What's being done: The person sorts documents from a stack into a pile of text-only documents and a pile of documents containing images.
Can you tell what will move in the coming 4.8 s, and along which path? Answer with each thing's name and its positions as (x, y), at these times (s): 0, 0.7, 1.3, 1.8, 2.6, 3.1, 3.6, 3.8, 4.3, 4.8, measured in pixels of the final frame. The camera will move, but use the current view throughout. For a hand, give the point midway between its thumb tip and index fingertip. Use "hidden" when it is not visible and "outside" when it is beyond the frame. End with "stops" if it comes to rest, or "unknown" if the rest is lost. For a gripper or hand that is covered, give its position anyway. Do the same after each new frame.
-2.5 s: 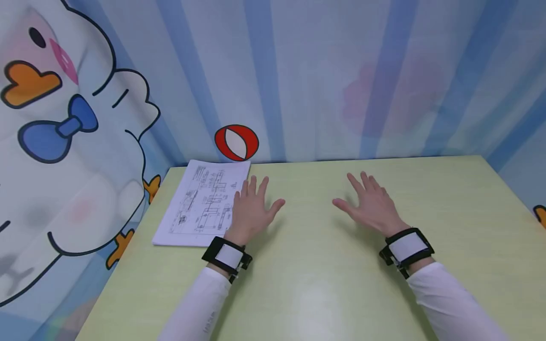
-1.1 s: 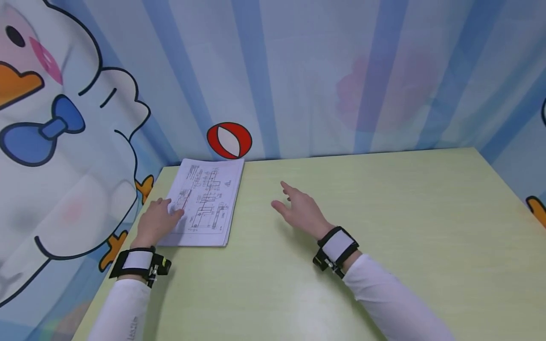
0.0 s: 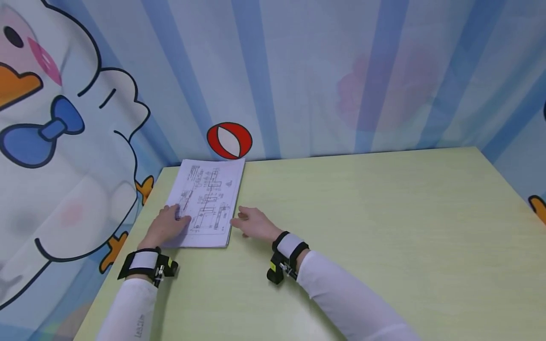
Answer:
technical drawing sheet with red line: (206, 200) (220, 198) (232, 186) (252, 172) (308, 167) (351, 168) (386, 173) (395, 179) (406, 192) (406, 195)
left hand: (191, 208) (202, 209) (212, 204) (225, 189) (282, 187) (319, 194) (340, 202) (348, 205) (361, 212) (363, 213)
right hand: (238, 210) (237, 211) (255, 206) (280, 193) (333, 183) (377, 179) (413, 183) (422, 187) (431, 199) (435, 201)

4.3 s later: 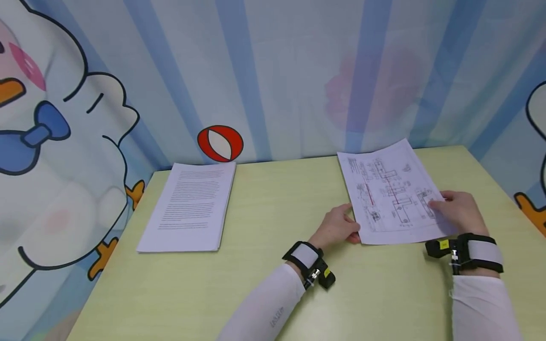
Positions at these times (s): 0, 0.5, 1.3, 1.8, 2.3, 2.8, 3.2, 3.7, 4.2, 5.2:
text-only document: (189, 205) (189, 205) (189, 205) (189, 205) (189, 205) (189, 205) (189, 205) (189, 205) (189, 205) (207, 204)
left hand: (352, 212) (354, 214) (345, 213) (308, 194) (262, 181) (225, 186) (196, 195) (180, 206) (175, 209) (189, 211)
right hand: (421, 198) (425, 201) (416, 192) (375, 176) (339, 177) (312, 175) (286, 184) (263, 192) (240, 207) (229, 212)

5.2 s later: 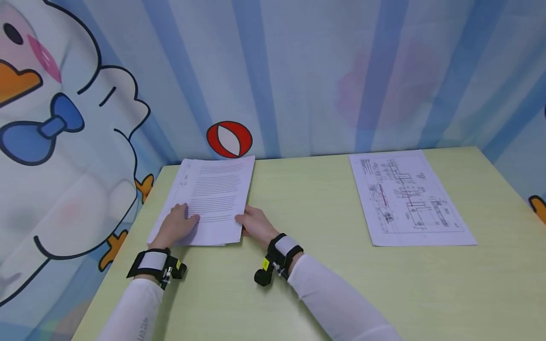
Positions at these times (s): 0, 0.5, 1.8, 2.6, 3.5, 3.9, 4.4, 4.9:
text-only document: (217, 200) (232, 193) (298, 176) (302, 199) stops
left hand: (197, 206) (209, 204) (265, 191) (269, 209) (266, 211) (264, 212) (258, 203) (225, 187)
right hand: (237, 208) (254, 204) (324, 187) (333, 199) (332, 205) (332, 206) (330, 196) (307, 181)

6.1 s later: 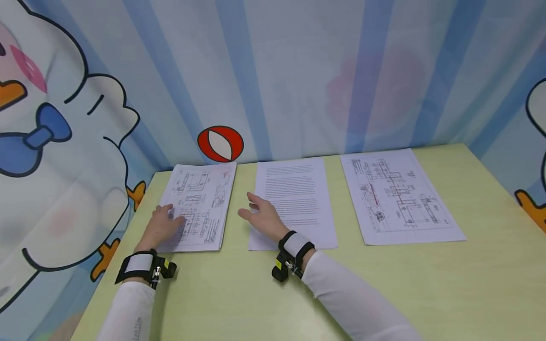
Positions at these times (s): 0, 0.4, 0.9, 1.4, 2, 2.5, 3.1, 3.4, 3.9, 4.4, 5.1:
technical drawing sheets of L-shaped part: (192, 205) (192, 205) (204, 202) (213, 201) (215, 193) (233, 177) (270, 170) (294, 169) (336, 162) (374, 173) (395, 190)
left hand: (184, 208) (182, 209) (188, 209) (198, 207) (189, 204) (206, 192) (242, 186) (261, 184) (298, 177) (332, 193) (357, 210)
right hand: (246, 198) (239, 204) (228, 208) (234, 208) (242, 205) (264, 189) (301, 183) (324, 172) (363, 167) (399, 170) (421, 183)

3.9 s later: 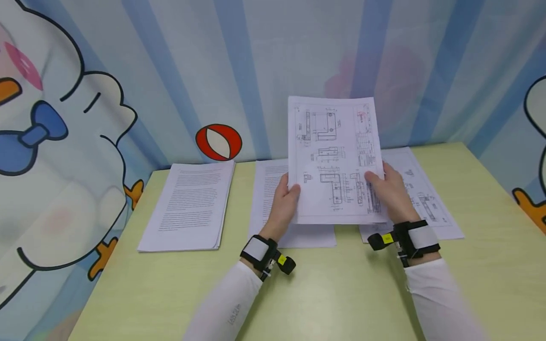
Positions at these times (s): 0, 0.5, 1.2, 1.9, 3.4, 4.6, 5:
technical drawing sheets of L-shaped part: (335, 160) (372, 172) (393, 189) (396, 191) stops
left hand: (297, 176) (331, 191) (356, 209) (352, 211) (216, 174) (170, 207) (179, 209)
right hand: (362, 165) (398, 168) (420, 181) (421, 188) (317, 177) (244, 195) (233, 207)

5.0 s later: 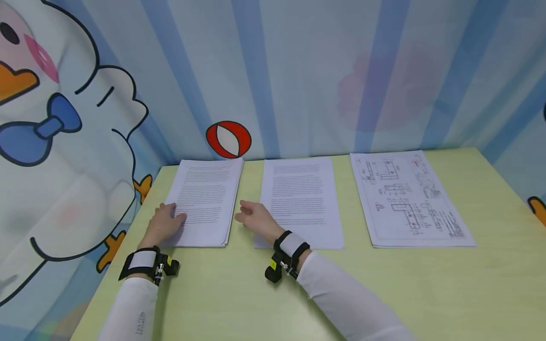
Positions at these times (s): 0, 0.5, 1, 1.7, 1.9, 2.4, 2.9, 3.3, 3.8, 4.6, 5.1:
text-only document: (199, 201) (206, 200) (218, 201) (233, 178) (242, 172) (273, 168) (300, 187) (301, 199) stops
left hand: (186, 206) (190, 206) (197, 205) (203, 190) (215, 186) (245, 181) (268, 195) (268, 204) (263, 205) (252, 193) (220, 180)
right hand: (241, 205) (235, 206) (238, 207) (265, 190) (274, 185) (304, 181) (329, 188) (329, 198) (329, 202) (320, 187) (286, 183)

